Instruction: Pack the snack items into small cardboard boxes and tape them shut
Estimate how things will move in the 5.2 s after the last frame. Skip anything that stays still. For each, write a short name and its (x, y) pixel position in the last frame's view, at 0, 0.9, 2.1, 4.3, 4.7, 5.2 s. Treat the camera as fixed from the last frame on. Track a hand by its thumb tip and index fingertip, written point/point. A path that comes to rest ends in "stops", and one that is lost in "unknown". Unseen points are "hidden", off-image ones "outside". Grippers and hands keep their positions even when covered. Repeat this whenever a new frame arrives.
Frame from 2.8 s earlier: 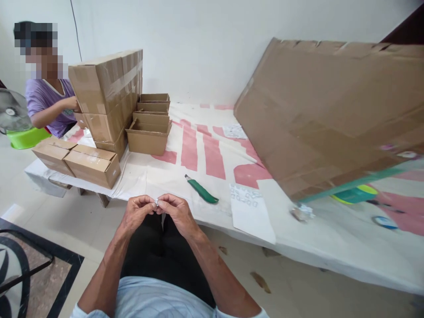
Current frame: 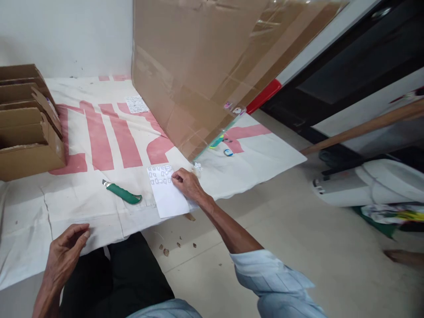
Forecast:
small brown cardboard box: outside outside (2, 223) (99, 198) (64, 219) (58, 215)
green utility knife: (123, 193) (123, 193) (120, 201) hidden (120, 208) (120, 208)
left hand: (91, 232)/(88, 228) (79, 248)/(80, 242) outside outside outside outside
right hand: (174, 180)/(173, 181) (172, 197)/(172, 200) (120, 210)/(120, 203) unknown

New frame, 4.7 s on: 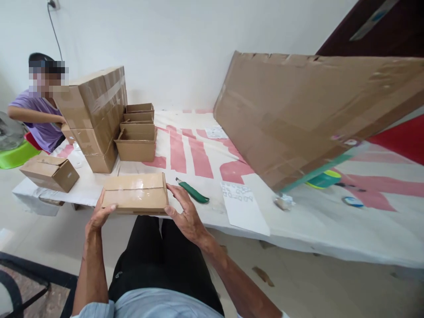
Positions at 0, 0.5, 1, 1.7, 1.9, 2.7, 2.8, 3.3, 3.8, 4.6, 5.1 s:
left hand: (114, 204)/(113, 183) (105, 193)/(108, 182) stops
right hand: (164, 206)/(164, 184) (167, 202)/(166, 190) (160, 196)/(161, 192) (160, 193)/(161, 193) (162, 192)/(158, 191) (163, 192)/(162, 196) (163, 192)/(163, 197) (163, 191)/(164, 198) (163, 191)/(164, 198) (163, 193)/(162, 195) (163, 192)/(165, 199)

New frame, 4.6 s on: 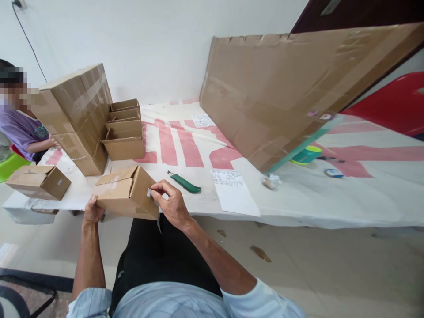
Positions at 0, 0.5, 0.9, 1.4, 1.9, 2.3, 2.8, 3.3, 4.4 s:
small white label sticker: (149, 193) (149, 193) (149, 193) (149, 193) (153, 196) (191, 194) (230, 186) (222, 183) (220, 180)
left hand: (97, 196)/(100, 185) (97, 196)/(101, 185) (97, 196)/(101, 185) (97, 195)/(101, 185) (96, 195)/(99, 185) (97, 193)/(99, 182) (104, 187)/(99, 171) (105, 186)/(99, 170) (99, 188)/(102, 176)
right hand: (151, 191)/(151, 193) (151, 190)/(154, 197) (151, 191)/(153, 197) (153, 192)/(155, 197) (158, 193)/(159, 199) (198, 194)/(198, 199) (231, 187)/(232, 190) (224, 183)/(224, 186) (224, 182)/(218, 184)

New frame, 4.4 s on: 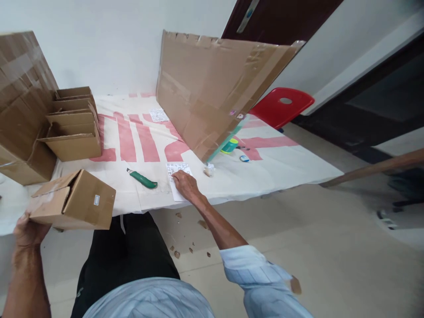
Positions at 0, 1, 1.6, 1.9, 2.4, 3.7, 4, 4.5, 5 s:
small brown cardboard box: (73, 201) (79, 204) (106, 206) (114, 203) (113, 205) (101, 219) (100, 219) (101, 217) (102, 214)
green utility knife: (142, 179) (142, 179) hidden hidden hidden (94, 200) (90, 202) (97, 197) (132, 183)
left hand: (29, 211)/(41, 190) (33, 215)/(44, 199) (85, 232)/(65, 194) (94, 238)/(71, 197) (85, 245)/(68, 210) (85, 242)/(73, 213) (86, 242)/(72, 212) (85, 241)/(72, 212) (84, 239)/(70, 208)
right hand: (174, 177)/(170, 180) (107, 207)/(97, 199) (137, 191)/(133, 188) (145, 186)/(141, 186) (143, 187)/(143, 185) (94, 201)/(98, 204) (90, 203)/(94, 205) (99, 194)/(105, 198) (136, 181)/(140, 183)

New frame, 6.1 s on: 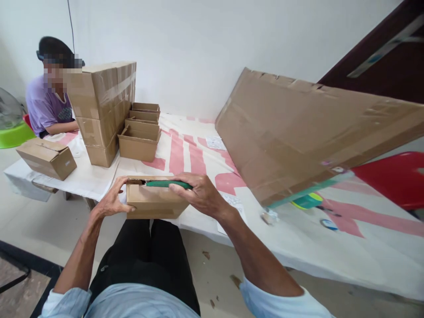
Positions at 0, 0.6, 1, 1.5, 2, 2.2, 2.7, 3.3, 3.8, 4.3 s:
small brown cardboard box: (156, 198) (156, 194) (155, 192) (156, 192) (156, 189) (153, 185) stops
green utility knife: (164, 184) (196, 194) (198, 195) (201, 197) stops
scrap of clear tape: hidden hidden hidden (149, 185) (167, 182) (210, 178) (281, 205) (269, 204) (269, 205) (265, 203)
left hand: (135, 209)/(134, 179) (137, 208)/(132, 171) (139, 203)/(132, 170) (141, 201)/(134, 171) (138, 194)/(131, 168) (137, 189)/(127, 163) stops
right hand: (171, 184)/(166, 186) (195, 195)/(196, 195) (171, 180)/(166, 180) (150, 182)/(149, 189) (168, 178)/(168, 182) (213, 179)/(211, 182) (282, 206)/(284, 209) (266, 204)/(272, 206) (269, 206)/(271, 204) (270, 206)/(266, 209)

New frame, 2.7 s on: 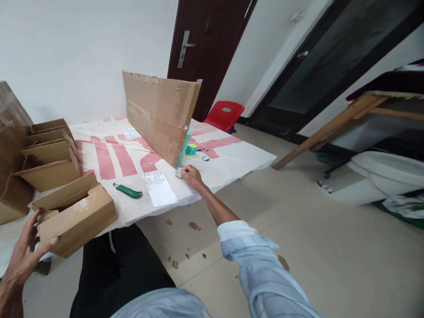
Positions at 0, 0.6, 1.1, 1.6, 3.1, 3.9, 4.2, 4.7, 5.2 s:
small brown cardboard box: (75, 215) (76, 214) (76, 216) (73, 218) (73, 236) (74, 239) (78, 231) (34, 267) (34, 267)
yellow snack box: hidden hidden hidden hidden (86, 234) (85, 223) (77, 203) (55, 199) (35, 202)
left hand: (60, 236)/(41, 208) (60, 235)/(41, 208) (58, 235)/(42, 211) (59, 235)/(42, 211) (66, 264)/(55, 218) (70, 259)/(56, 217) (75, 237)/(57, 205) (10, 234)/(21, 201) outside
right hand: (182, 172)/(184, 173) (177, 174)/(180, 174) (178, 175)/(179, 172) (178, 174)/(178, 178) (99, 258)/(107, 258) (93, 224)/(83, 221) (84, 197)/(77, 187) (62, 186)/(70, 172) (46, 219)/(51, 198)

